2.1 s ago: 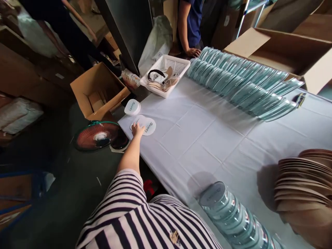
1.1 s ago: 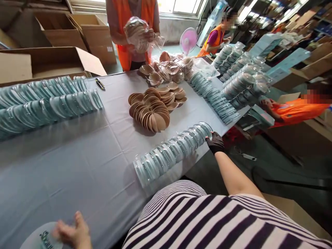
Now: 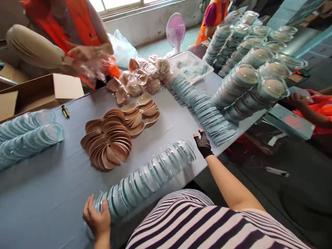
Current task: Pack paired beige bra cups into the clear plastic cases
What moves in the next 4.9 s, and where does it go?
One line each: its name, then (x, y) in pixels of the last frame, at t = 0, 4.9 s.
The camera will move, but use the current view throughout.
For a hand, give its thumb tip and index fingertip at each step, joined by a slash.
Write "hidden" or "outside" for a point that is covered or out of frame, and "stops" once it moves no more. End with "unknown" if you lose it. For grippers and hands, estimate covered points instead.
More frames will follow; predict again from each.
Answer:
left hand: (106, 195)/(95, 191) (122, 158)/(125, 156)
right hand: (194, 133)/(198, 128) (122, 152)/(125, 154)

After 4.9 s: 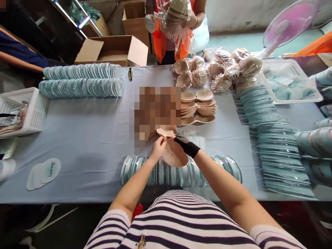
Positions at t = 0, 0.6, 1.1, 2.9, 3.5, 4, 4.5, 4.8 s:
pair of beige bra cups: (170, 145) (195, 206) (196, 214) (205, 209) (204, 230) (201, 210) (192, 194) (198, 185)
left hand: (166, 142)/(168, 141) (191, 195)/(193, 198) (191, 199)/(192, 204) (204, 208)/(205, 210) (218, 221)/(206, 220) (192, 208)/(193, 189) unknown
right hand: (170, 138)/(169, 140) (198, 188)/(198, 189) (195, 196)/(196, 197) (206, 183)/(202, 180) (214, 213)/(206, 208) (213, 198)/(209, 197) (198, 171)/(192, 164) (194, 161)/(191, 158)

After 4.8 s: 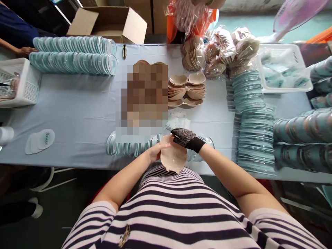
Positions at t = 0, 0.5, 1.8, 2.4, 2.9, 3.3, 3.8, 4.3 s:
pair of beige bra cups: (173, 154) (168, 140) (200, 150) (221, 166) (205, 167) (208, 158) (205, 155) hidden
small translucent printed packet: hidden hidden (196, 158) (215, 166) hidden hidden hidden hidden
left hand: (170, 144)/(173, 142) (163, 133)/(163, 132) unknown
right hand: (174, 135)/(172, 133) (168, 121)/(168, 117) (207, 161)/(204, 156) (224, 176)/(227, 169) (205, 172)/(210, 165) (207, 160)/(210, 160) (202, 161)/(200, 158) (205, 164)/(204, 164)

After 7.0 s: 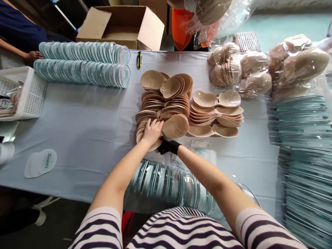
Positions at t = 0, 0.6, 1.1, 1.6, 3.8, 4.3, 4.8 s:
pair of beige bra cups: (162, 140) (165, 141) (173, 150) (185, 210) (193, 226) (174, 196) (184, 190)
left hand: (161, 132)/(166, 122) (162, 135)/(166, 127) (164, 143)/(164, 146) (181, 199)/(177, 201) (196, 241)/(200, 206) (175, 201)/(174, 189) (180, 185)/(186, 179)
right hand: (157, 140)/(158, 146) (171, 129)/(172, 120) (174, 145)/(171, 143) (186, 188)/(183, 188) (209, 192)/(202, 182) (175, 158)/(178, 158) (204, 220)/(203, 216)

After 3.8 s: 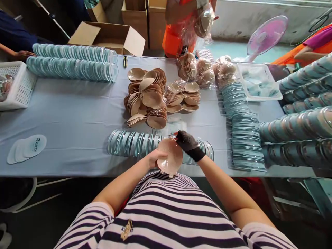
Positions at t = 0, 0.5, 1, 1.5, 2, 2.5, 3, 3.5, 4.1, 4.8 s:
pair of beige bra cups: (170, 156) (157, 144) (163, 138) (171, 151) (175, 156) (181, 164) (184, 157) (211, 169) (195, 161) (194, 156)
small translucent printed packet: hidden hidden (178, 128) (175, 151) (175, 161) (178, 169) (179, 163) (206, 169) hidden hidden
left hand: (169, 155)/(173, 144) (157, 145)/(157, 142) (159, 133)/(164, 133) (171, 150)/(172, 148) (178, 157)/(175, 152) (181, 161)/(179, 156) (184, 156)/(181, 152) (194, 157)/(199, 156) (191, 158)/(201, 151) (192, 159)/(202, 146)
right hand: (179, 136)/(175, 132) (157, 126)/(160, 127) (171, 135)/(171, 135) (188, 161)/(192, 151) (183, 160)/(186, 149) (185, 159)/(185, 153) unknown

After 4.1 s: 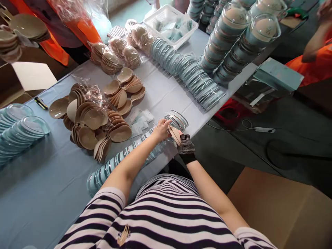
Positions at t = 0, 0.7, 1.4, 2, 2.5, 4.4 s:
left hand: (170, 135)/(173, 123) (172, 135)/(171, 118) (172, 135)/(172, 128) (172, 135)/(172, 131) (172, 134)/(173, 133) (109, 144)/(110, 140)
right hand: (179, 141)/(178, 132) (177, 135)/(177, 136) (178, 132)/(176, 132) (175, 133)/(175, 135) (174, 133)/(173, 134) (114, 137)/(113, 136)

